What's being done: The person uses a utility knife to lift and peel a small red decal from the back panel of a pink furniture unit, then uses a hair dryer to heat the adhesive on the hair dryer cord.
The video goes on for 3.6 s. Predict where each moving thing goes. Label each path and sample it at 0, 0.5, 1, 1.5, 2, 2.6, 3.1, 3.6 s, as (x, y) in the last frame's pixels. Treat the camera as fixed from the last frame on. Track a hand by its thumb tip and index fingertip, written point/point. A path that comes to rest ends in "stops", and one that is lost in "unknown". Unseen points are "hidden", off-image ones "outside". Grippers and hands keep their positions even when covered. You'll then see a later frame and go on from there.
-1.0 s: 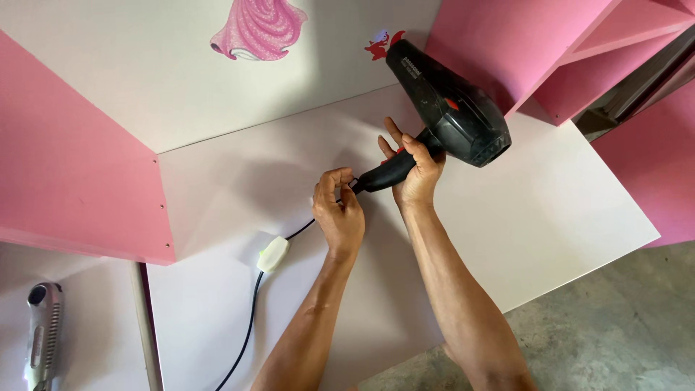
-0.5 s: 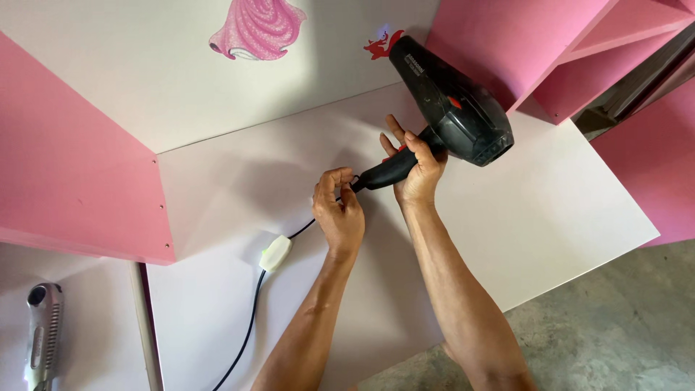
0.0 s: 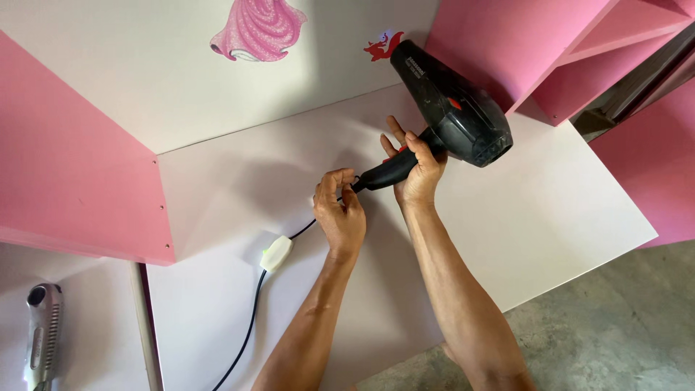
black corded hair dryer: (447, 113) (446, 112) (450, 112) (448, 113) (445, 113) (440, 115) (438, 116) (437, 138)
left hand: (345, 189)/(353, 175) (345, 190)/(353, 175) (347, 189)/(355, 176) (346, 189)/(354, 176) (346, 191)/(355, 176) (346, 191)/(354, 175) (345, 190)/(353, 174) (364, 47)/(364, 40)
right hand: (405, 136)/(423, 120) (403, 134)/(423, 120) (407, 134)/(426, 120) (407, 133)/(425, 120) (404, 133)/(422, 124) (402, 135)/(417, 124) (402, 137)/(416, 125) (402, 148)/(423, 138)

